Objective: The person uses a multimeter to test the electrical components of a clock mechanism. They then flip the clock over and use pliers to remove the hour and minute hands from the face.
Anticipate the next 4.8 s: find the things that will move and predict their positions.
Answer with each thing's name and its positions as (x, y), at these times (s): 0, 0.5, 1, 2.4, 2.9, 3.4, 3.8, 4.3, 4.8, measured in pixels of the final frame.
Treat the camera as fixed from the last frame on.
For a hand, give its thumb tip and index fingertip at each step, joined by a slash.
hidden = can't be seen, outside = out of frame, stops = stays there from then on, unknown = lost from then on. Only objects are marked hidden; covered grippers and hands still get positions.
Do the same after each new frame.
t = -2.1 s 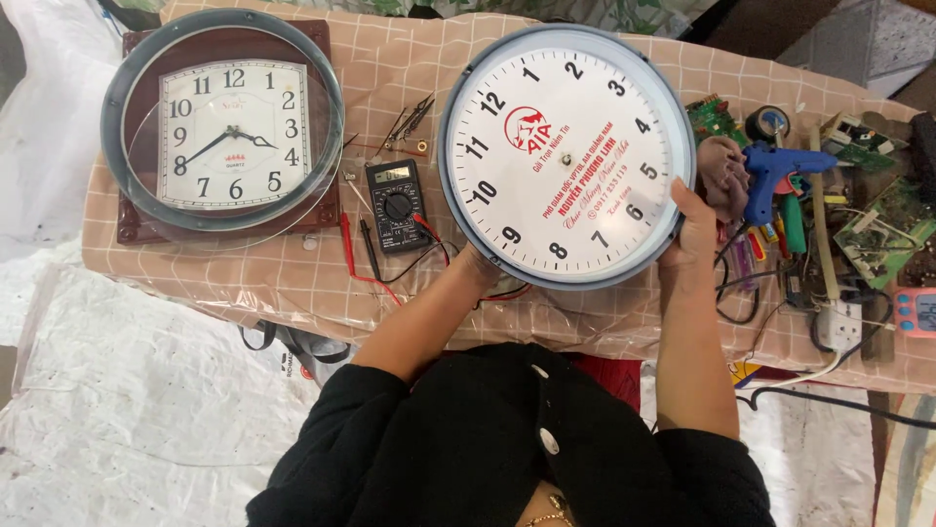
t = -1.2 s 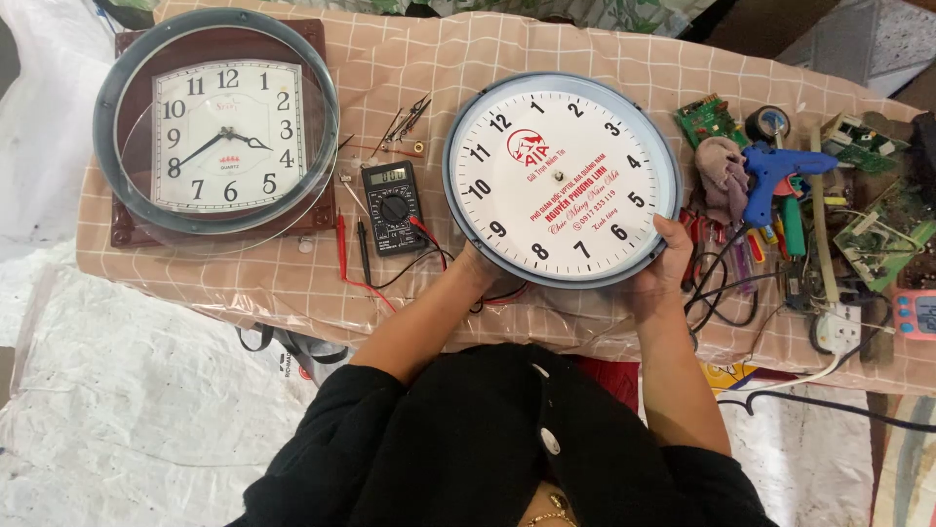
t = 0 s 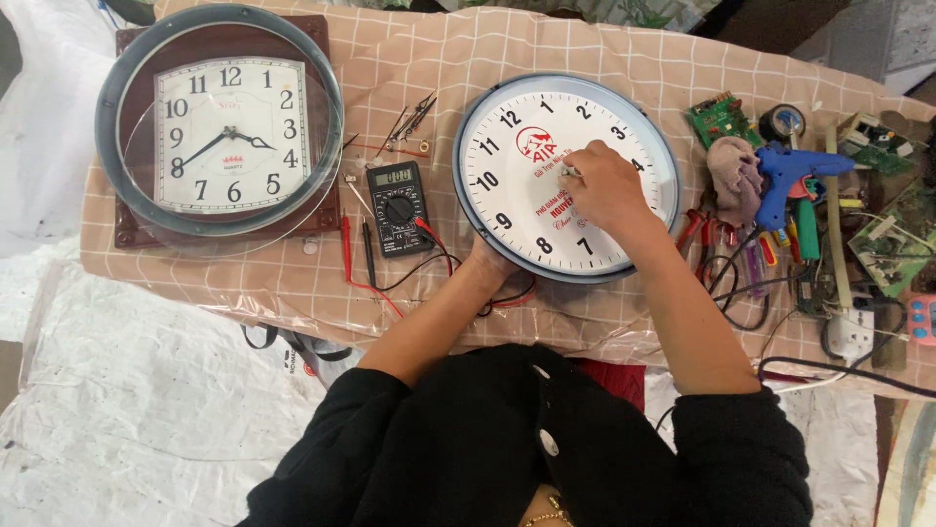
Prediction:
left hand: (421, 229)/(470, 230) (482, 182)/(529, 184) (452, 204)/(513, 204) (413, 150)/(414, 146) (419, 156)/(413, 150) (423, 154)/(412, 147) (421, 152)/(414, 152) (417, 149)/(420, 150) (458, 152)/(456, 147)
right hand: (567, 176)/(566, 164) (571, 167)/(569, 172) (571, 172)/(574, 179) (567, 189)/(576, 187) (568, 205)/(573, 172) (584, 215)/(589, 179) (583, 221)/(587, 181) (582, 223)/(584, 187) (574, 193)/(572, 193)

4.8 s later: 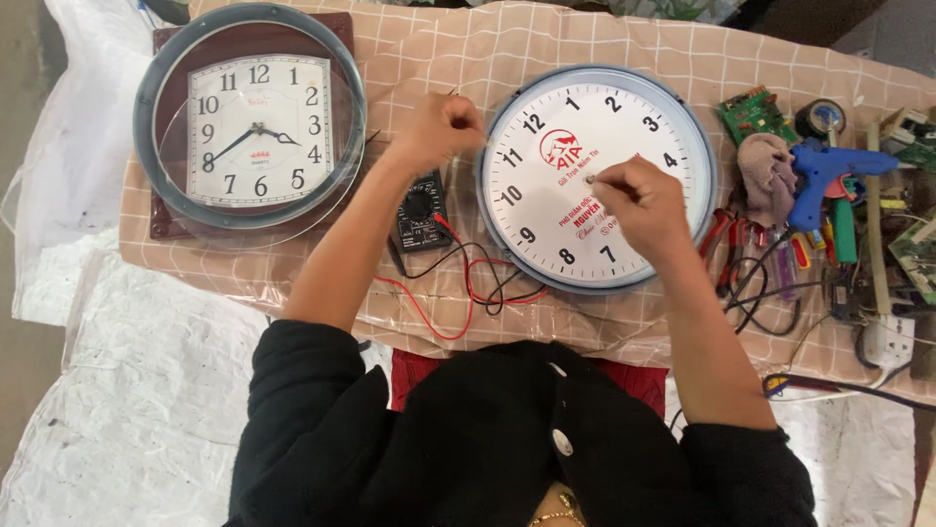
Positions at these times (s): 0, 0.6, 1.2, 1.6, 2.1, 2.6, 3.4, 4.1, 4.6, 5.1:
small brass washer: hidden (584, 190) (603, 177) (598, 178) (592, 180) (592, 180) (592, 180) (592, 180) hidden hidden
small metal nut: (437, 142) (437, 142) (437, 142) (437, 142) (437, 142) hidden hidden hidden (578, 186) (611, 176)
left hand: (479, 145)/(477, 140) (574, 189)/(582, 182) (524, 177)/(537, 159) (127, 112)/(70, 97) (279, 137)/(237, 100) (417, 137)/(423, 141) (432, 140)/(441, 138) (459, 129)/(473, 121) (572, 177)/(579, 146) (599, 167)/(615, 133)
right hand: (596, 187)/(594, 187) (593, 195)/(592, 190) (610, 178)/(601, 174) (611, 180)/(598, 186) (609, 185)/(597, 179) (599, 186)/(596, 186) (611, 194)/(617, 169) (615, 178)/(618, 165) (580, 194)/(589, 180) (607, 181)/(616, 174)

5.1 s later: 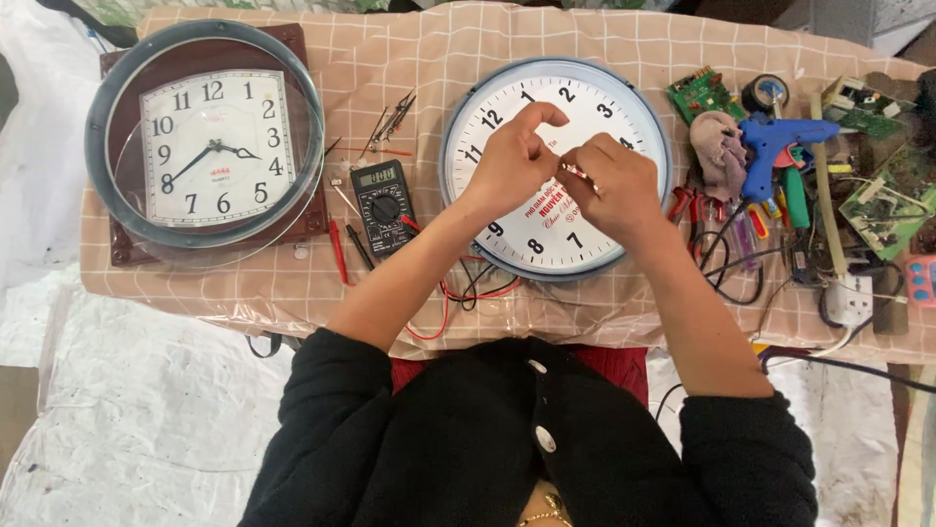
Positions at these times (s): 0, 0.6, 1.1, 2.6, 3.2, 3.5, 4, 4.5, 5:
left hand: (550, 156)/(561, 122) (505, 177)/(513, 144) (504, 211)/(509, 172) (534, 204)/(539, 174) (536, 204)/(539, 173) (540, 207)/(540, 172) stops
right hand: (558, 169)/(566, 162) (557, 174)/(561, 166) (552, 173)/(553, 169) stops

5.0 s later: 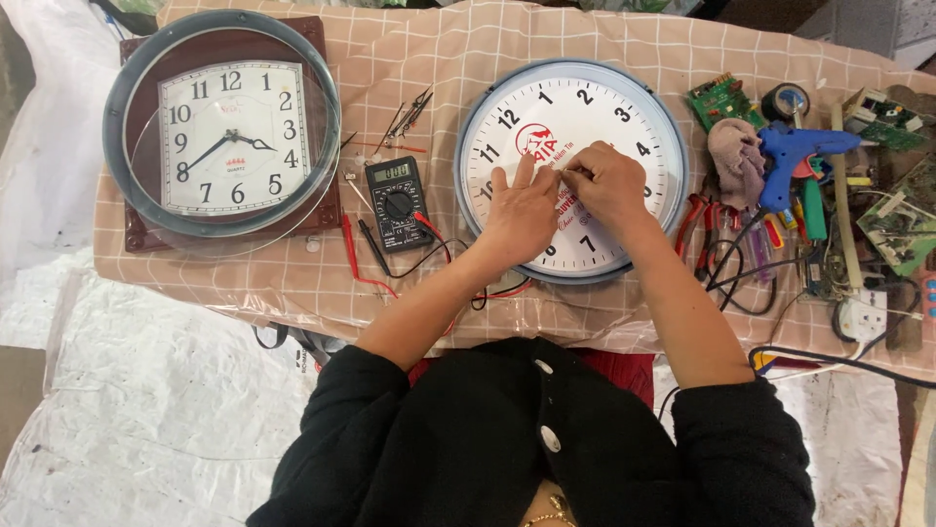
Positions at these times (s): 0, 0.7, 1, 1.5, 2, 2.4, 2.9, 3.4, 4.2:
right hand: (568, 171)/(566, 170) (566, 171)/(564, 171) (566, 168)/(569, 171) (566, 169)/(564, 170) (567, 171)/(569, 165) (566, 170)/(564, 170) (572, 175)/(568, 168) (577, 183)/(571, 170) (582, 188)/(571, 169)

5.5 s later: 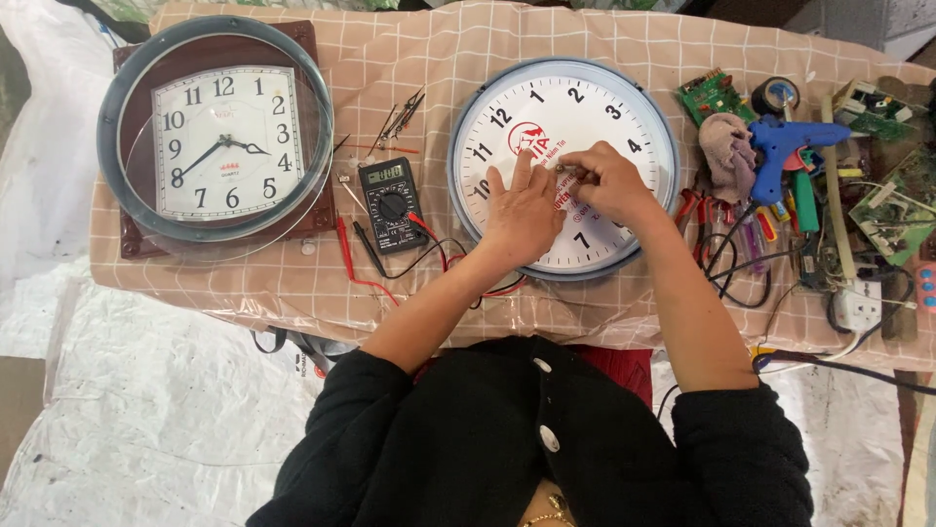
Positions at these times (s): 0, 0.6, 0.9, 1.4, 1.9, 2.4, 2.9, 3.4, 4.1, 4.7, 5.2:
right hand: (572, 189)/(561, 163) (575, 190)/(563, 162) (573, 191)/(559, 166) (576, 190)/(564, 167) (576, 189)/(562, 165) (572, 183)/(564, 163) (560, 169)/(560, 167) stops

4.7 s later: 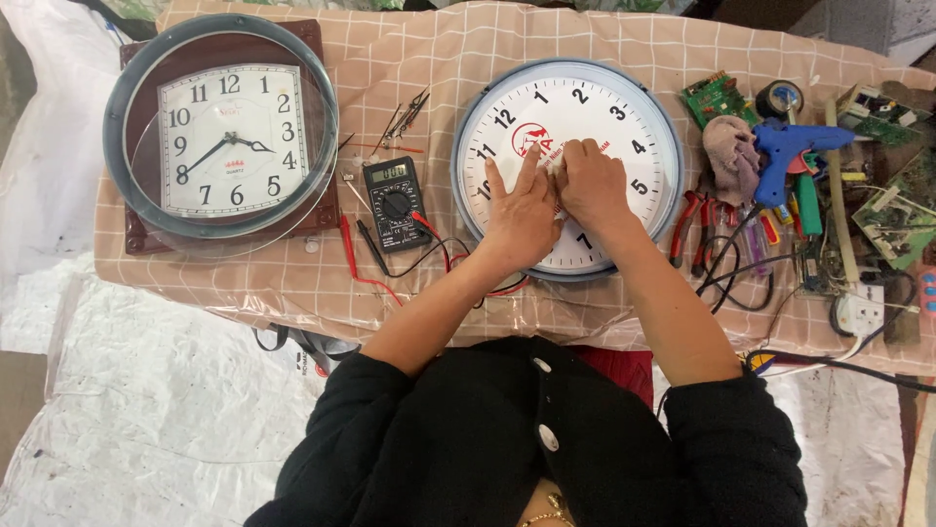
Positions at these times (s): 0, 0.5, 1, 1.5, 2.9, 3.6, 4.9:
right hand: (564, 164)/(569, 167) (564, 166)/(569, 165) (558, 164)/(570, 165) (562, 168)/(567, 168) (565, 164)/(566, 171) (575, 180)/(565, 167) (573, 182)/(565, 172)

